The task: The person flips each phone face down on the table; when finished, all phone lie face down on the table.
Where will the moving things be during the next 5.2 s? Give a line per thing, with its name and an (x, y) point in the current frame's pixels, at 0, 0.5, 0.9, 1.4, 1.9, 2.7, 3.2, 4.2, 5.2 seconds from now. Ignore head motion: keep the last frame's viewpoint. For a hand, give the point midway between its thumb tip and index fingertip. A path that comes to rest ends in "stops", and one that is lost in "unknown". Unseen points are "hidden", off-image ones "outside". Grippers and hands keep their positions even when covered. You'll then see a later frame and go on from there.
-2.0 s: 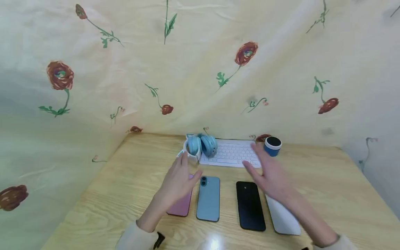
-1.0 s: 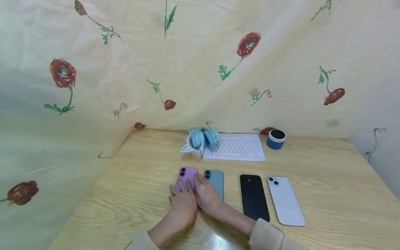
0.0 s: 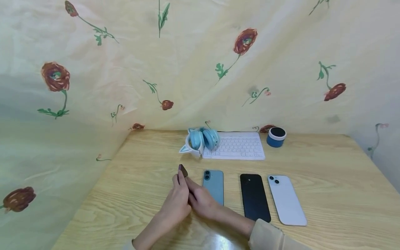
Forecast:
pink smartphone: (185, 185) (178, 188) (178, 190) stops
left hand: (189, 185) (185, 194) (188, 196) (230, 196) (230, 193) (225, 185) (219, 194) (250, 202) (270, 202)
right hand: (189, 182) (186, 196) (190, 195) (229, 186) (229, 188) (223, 179) (218, 186) (252, 179) (260, 186)

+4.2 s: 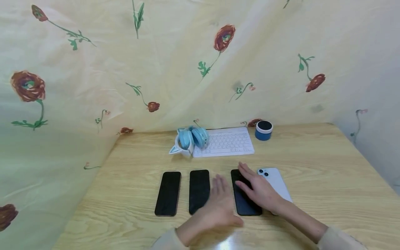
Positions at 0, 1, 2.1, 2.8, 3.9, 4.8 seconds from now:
black smartphone: (246, 192) (244, 189) (238, 185) (236, 181) (231, 185) (233, 186)
left hand: (241, 197) (260, 195) (257, 194) (250, 180) (239, 188) (292, 196)
right hand: (242, 174) (251, 180) (247, 182) (242, 172) (239, 181) (281, 176)

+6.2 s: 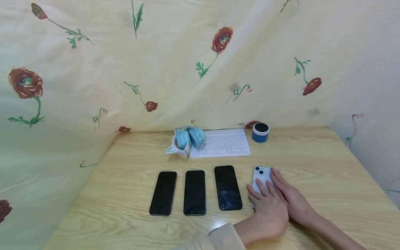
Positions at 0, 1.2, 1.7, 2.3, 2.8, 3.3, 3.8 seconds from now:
left hand: (285, 197) (281, 194) (283, 192) (279, 190) (276, 190) stops
right hand: (278, 179) (278, 173) (279, 172) (273, 175) (270, 176) (269, 177) (266, 177)

